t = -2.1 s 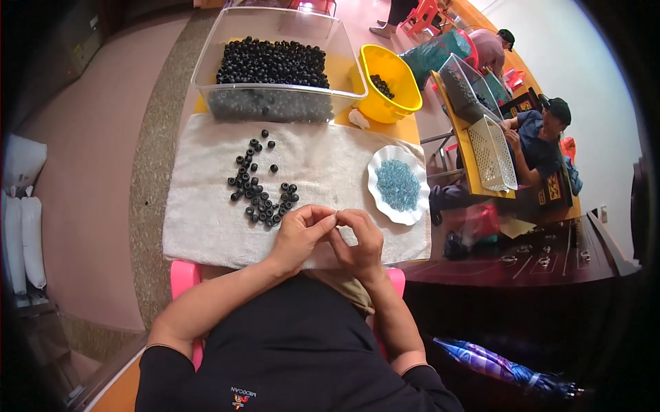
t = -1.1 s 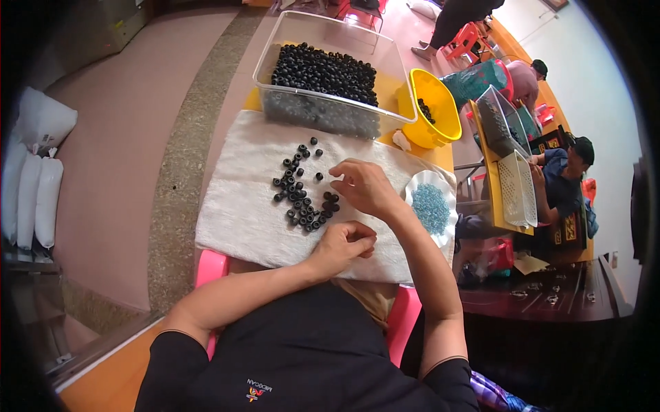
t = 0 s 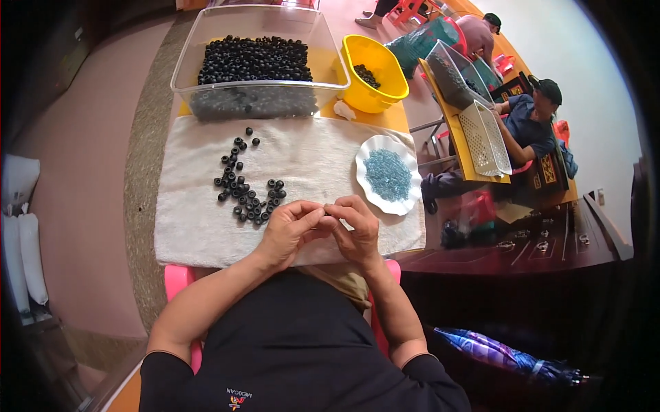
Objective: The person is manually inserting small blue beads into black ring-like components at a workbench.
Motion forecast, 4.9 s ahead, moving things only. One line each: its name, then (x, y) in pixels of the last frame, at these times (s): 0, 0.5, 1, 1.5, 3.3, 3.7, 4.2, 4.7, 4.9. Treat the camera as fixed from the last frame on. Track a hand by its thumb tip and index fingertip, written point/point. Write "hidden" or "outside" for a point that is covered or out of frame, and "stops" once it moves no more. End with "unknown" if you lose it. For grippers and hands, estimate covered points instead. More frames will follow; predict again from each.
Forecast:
black ring bead: (325, 211) (327, 219) (325, 216) (324, 214) (335, 221) (334, 219) (335, 220) (331, 214) (330, 213)
left hand: (317, 210)/(325, 210) (322, 215)/(328, 212) (320, 212)/(324, 210) (316, 210)/(321, 208) (330, 221)/(332, 219) (333, 223)/(334, 219) (333, 223)/(334, 219) (329, 217)/(330, 215) (327, 215)/(328, 213)
right hand: (326, 218)/(329, 206) (367, 204)/(377, 190) (360, 200)/(367, 189) (330, 196)/(325, 188) (340, 223)/(339, 221) (342, 218)/(343, 219) (341, 219)/(341, 219) (334, 220)/(334, 215) (336, 223)/(332, 213)

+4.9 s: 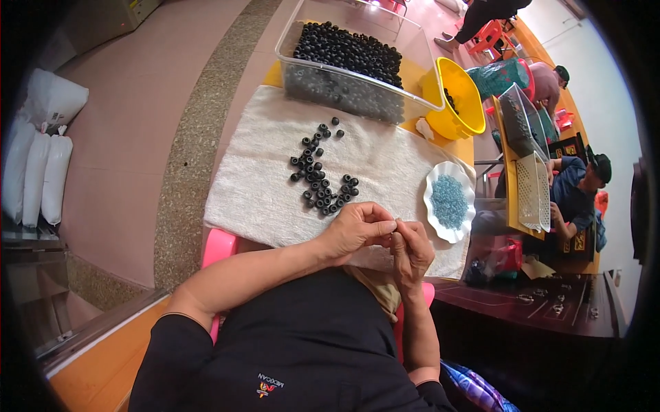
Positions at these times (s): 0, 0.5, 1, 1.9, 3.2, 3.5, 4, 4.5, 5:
black ring bead: (397, 224) hidden hidden (401, 205) (394, 217) (391, 216) (392, 217) (389, 222) (392, 229)
left hand: (392, 224)/(392, 223) (411, 258)/(413, 253) (420, 283)/(420, 276) (402, 246)/(401, 240) (391, 232)/(395, 215) (390, 232)/(395, 217) (389, 229)/(392, 220) (387, 233)/(391, 224) (388, 231)/(388, 225)
right hand: (395, 234)/(394, 224) (373, 209)/(376, 197) (342, 198)/(337, 193) (402, 207)/(399, 199) (395, 221)/(393, 209) (393, 222)/(393, 212) (393, 222)/(394, 214) (391, 226)/(391, 219) (392, 238)/(394, 229)

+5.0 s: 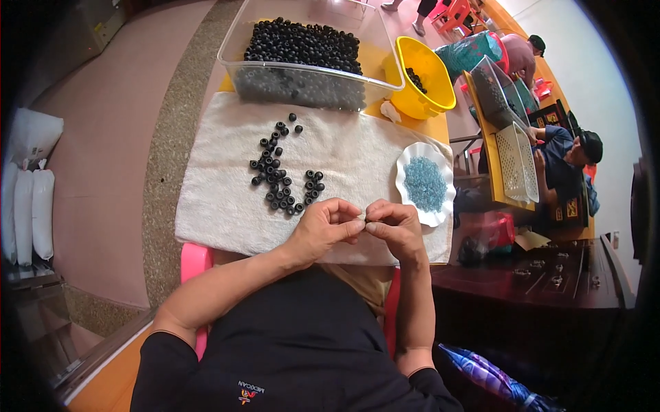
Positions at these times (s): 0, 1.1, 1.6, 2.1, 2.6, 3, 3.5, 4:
left hand: (361, 223)/(362, 217) (359, 223)/(355, 220) (355, 218)/(350, 214) (354, 216)/(349, 213) (353, 213)/(348, 211) (354, 214)/(352, 212) (367, 234)/(365, 229) (370, 253)/(367, 249)
right hand: (368, 230)/(368, 220) (360, 231)/(362, 219) (351, 230)/(362, 210) (353, 223)/(363, 208) (352, 219)/(366, 205) (359, 219)/(367, 204) (419, 115)/(425, 99) (336, 195)/(326, 185)

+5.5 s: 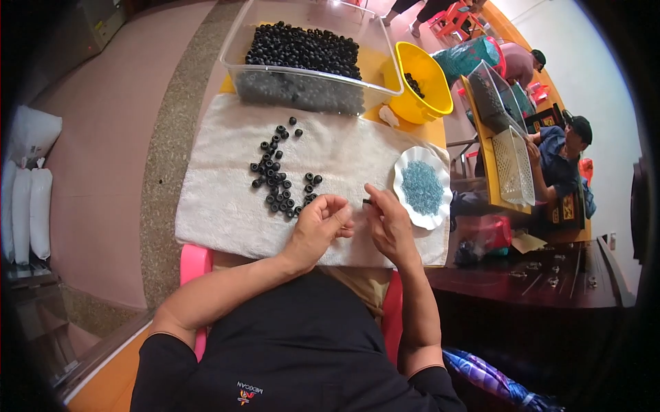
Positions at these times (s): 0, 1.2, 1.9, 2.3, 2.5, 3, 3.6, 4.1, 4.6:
black ring bead: (366, 201) (355, 215) (354, 217) (355, 217) (355, 218) (351, 214) (352, 216) (349, 212) (342, 206)
left hand: (348, 210)/(348, 206) (352, 221)/(354, 213) (350, 222)/(342, 216) (353, 221)/(341, 217) (352, 220)/(342, 217) (348, 217)/(338, 214) (349, 222)/(338, 223) (346, 215)/(333, 218) (342, 212)/(338, 208)
right hand: (371, 210)/(371, 191) (360, 217)/(357, 213) (359, 221)/(356, 217) (358, 226)/(357, 221) (359, 228)/(358, 222) (355, 225)/(355, 215) (355, 226)/(357, 223) (352, 223)/(356, 216) (356, 202)/(360, 199)

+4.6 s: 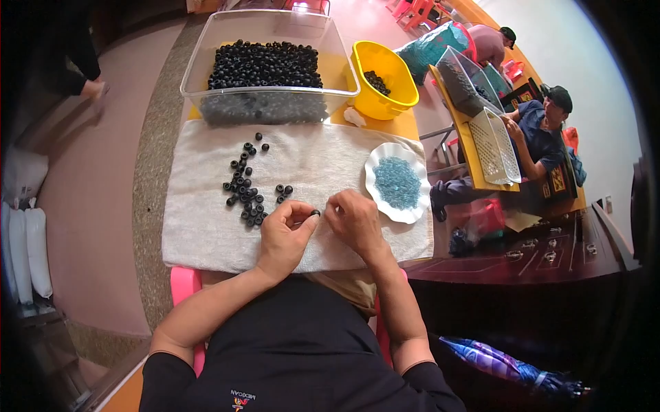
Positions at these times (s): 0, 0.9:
black ring bead: (316, 212) (328, 191)
left hand: (316, 219)/(313, 215) (327, 228)/(327, 225)
right hand: (331, 206)/(334, 203) (348, 229)/(349, 218)

